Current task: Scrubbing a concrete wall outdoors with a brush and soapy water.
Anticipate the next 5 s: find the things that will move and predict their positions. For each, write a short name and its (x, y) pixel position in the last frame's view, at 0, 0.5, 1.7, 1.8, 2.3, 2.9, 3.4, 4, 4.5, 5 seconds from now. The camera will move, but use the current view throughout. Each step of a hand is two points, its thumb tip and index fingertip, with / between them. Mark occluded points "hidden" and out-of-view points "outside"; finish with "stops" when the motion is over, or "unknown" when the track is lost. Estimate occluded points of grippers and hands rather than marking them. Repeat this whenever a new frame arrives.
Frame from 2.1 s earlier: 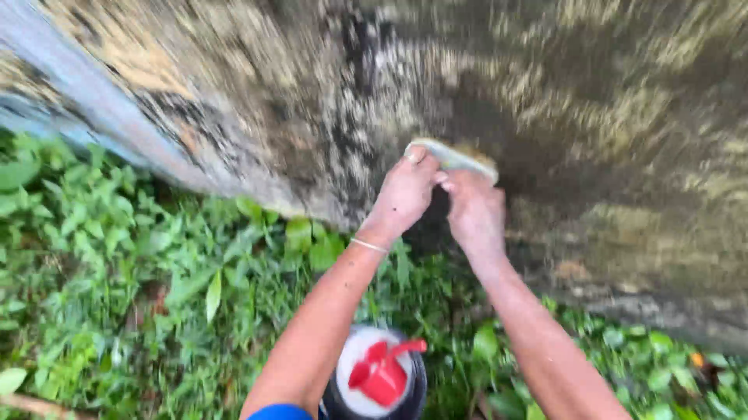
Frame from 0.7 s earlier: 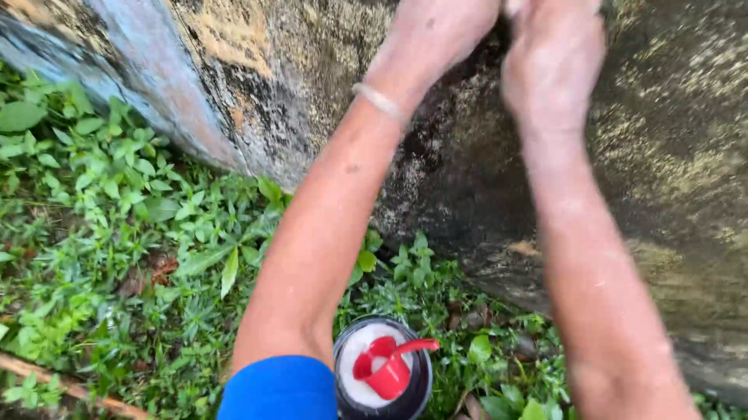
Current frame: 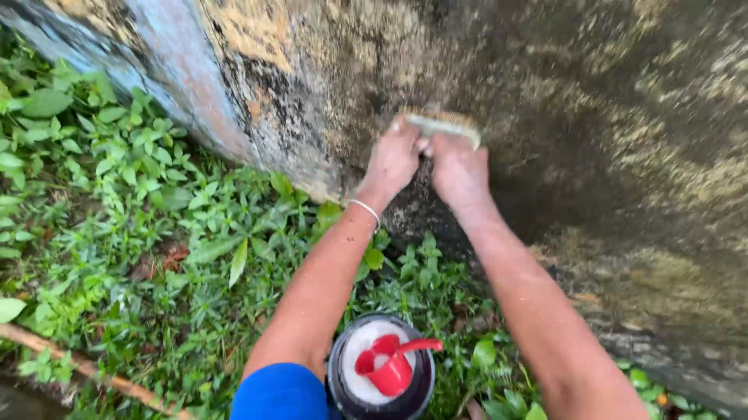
white scrub brush with tan bristles: (439, 127) (480, 109) (457, 212) (456, 229) (396, 275) (391, 289) (396, 284) (394, 285) (398, 293) (442, 236)
red plastic water dipper: (387, 367) (387, 367) (387, 367) (387, 367) (387, 367) (369, 339) (382, 343) (409, 346) (452, 330) (449, 278)
left hand: (418, 132)/(419, 132) (456, 128)/(461, 116) (439, 219)/(418, 214) (439, 227)/(433, 224) (384, 261)/(384, 247) (374, 276)/(381, 265) (381, 267)/(394, 262) (380, 271)/(389, 265) (392, 272)/(395, 265) (447, 250)/(445, 224)
right hand: (445, 139)/(441, 139) (474, 135)/(474, 142) (463, 251)/(455, 229) (460, 255)/(452, 234) (429, 342)/(433, 322) (392, 373)/(395, 359) (394, 373)/(400, 368) (437, 413)/(439, 415) outside/(512, 408) (515, 332)/(530, 317)

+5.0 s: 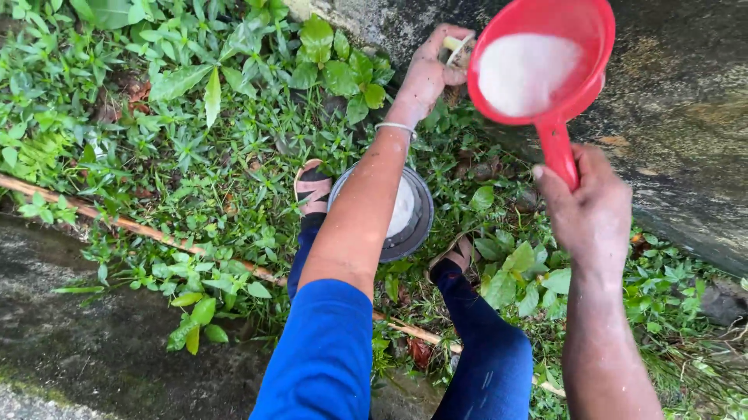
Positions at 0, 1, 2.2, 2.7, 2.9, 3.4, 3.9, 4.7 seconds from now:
white scrub brush with tan bristles: (460, 56) (464, 64) (454, 81) outside outside (432, 61) outside (560, 80)
red plastic water dipper: (543, 63) (706, 51) (657, 142) hidden hidden (607, 143) hidden outside
left hand: (464, 75)/(468, 37) (470, 78)/(456, 61) (471, 63)/(439, 58) outside outside (438, 54)/(435, 48) outside (560, 77)/(557, 70)
right hand: (538, 173)/(560, 156) (552, 160)/(576, 151) (547, 213)/(553, 199) outside outside (593, 124)/(575, 118) outside (693, 202)/(677, 184)

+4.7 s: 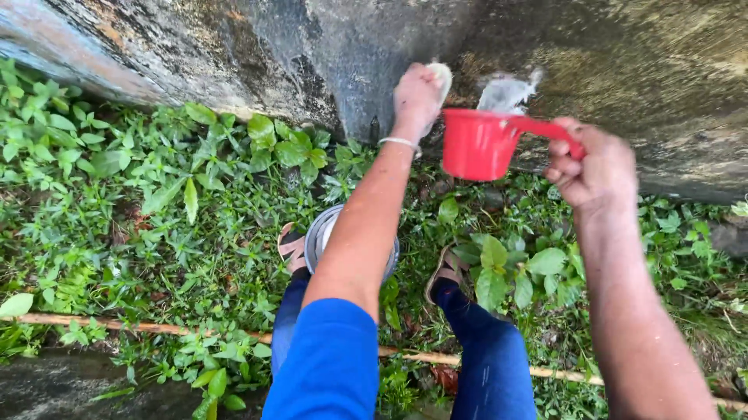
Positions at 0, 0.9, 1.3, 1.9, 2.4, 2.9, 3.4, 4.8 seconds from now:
white scrub brush with tan bristles: (438, 84) (444, 175) (525, 129) (529, 95) (560, 71) outside outside outside
red plastic water dipper: (482, 142) (364, 269) stops
left hand: (437, 82)/(432, 79) (421, 165)/(412, 161) (500, 116)/(487, 115) (518, 65)/(490, 71) (542, 34)/(510, 40) outside/(554, 7) (502, 24)/outside (479, 167)/(476, 129)
right hand: (573, 132)/(554, 124) (462, 204)/(466, 186) (555, 140)/(544, 130) (572, 82)/(556, 87) (610, 51)/(597, 54) outside outside (529, 14)/outside

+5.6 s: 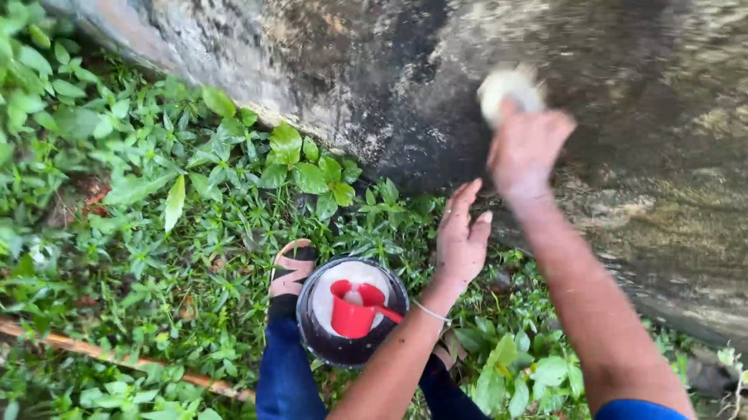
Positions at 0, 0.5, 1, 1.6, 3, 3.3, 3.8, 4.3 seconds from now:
white scrub brush with tan bristles: (512, 98) (458, 51) (417, 35) (550, 172) (463, 141) (601, 230) (569, 224) (537, 212)
left hand: (486, 215)/(476, 180) (423, 194)/(413, 178) (395, 197)/(386, 184) (368, 197)/(361, 186) (433, 195)/(431, 185) (562, 242)/(572, 228) (546, 233)/(546, 215) (488, 225)/(500, 216)
right hand: (507, 127)/(512, 107) (451, 101)/(447, 84) (421, 74)/(408, 60) (542, 175)/(559, 163) (441, 166)/(447, 156) (580, 223)/(571, 228) (541, 224)/(540, 211) (513, 223)/(518, 209)

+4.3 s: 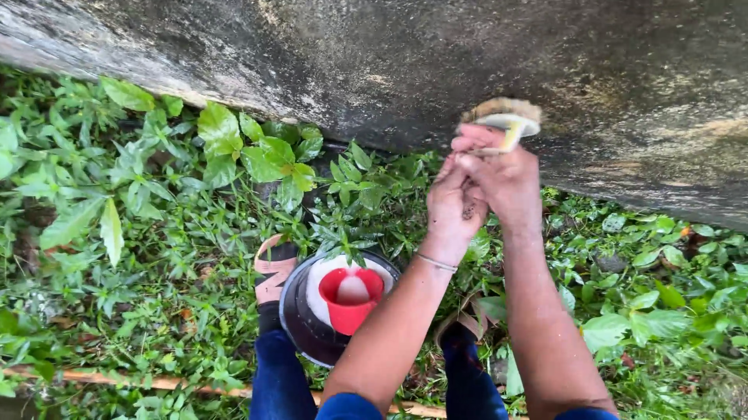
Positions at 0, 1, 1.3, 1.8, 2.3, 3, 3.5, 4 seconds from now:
white scrub brush with tan bristles: (500, 124) (360, 79) (550, 131) (611, 142) (688, 208) (699, 237) (676, 226) (671, 224)
left hand: (454, 166)/(463, 148) (361, 131)/(358, 130) (485, 154)/(490, 153) (550, 191)/(557, 168) (623, 201)/(681, 185) outside outside outside
right hand: (471, 154)/(471, 133) (356, 106)/(352, 103) (524, 142)/(510, 139) (599, 168)/(594, 157) (669, 205)/(681, 202) (704, 222)/(701, 224) (707, 221)/(693, 216) (712, 229)/(694, 215)

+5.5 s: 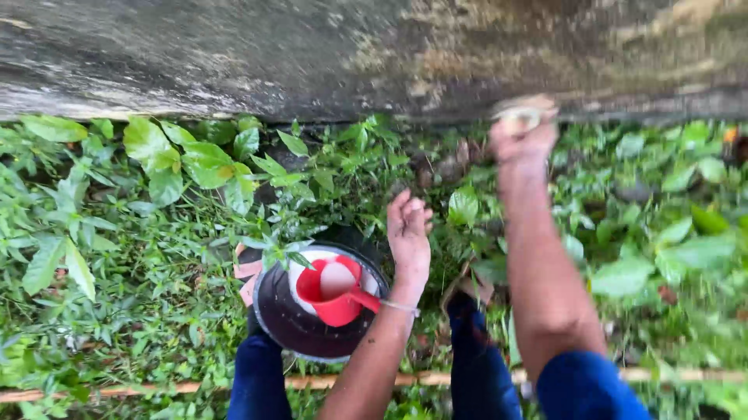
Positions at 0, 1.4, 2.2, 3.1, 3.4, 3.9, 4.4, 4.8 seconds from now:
white scrub brush with tan bristles: (524, 114) (335, 125) (305, 119) (291, 104) (211, 145) (267, 112) (257, 127) (242, 106)
left hand: (416, 210)/(408, 197) (338, 141)/(333, 144) (282, 143)/(291, 146) (262, 129)/(264, 131) (219, 168)/(209, 177) (255, 145)/(254, 148) (238, 154)/(233, 156) (226, 128)/(240, 123)
right hand: (541, 116)/(525, 109) (360, 114)/(346, 118) (330, 115)/(311, 113) (319, 94)/(305, 106) (240, 121)/(233, 126) (284, 106)/(277, 112) (275, 113)/(259, 116) (249, 108)/(237, 105)

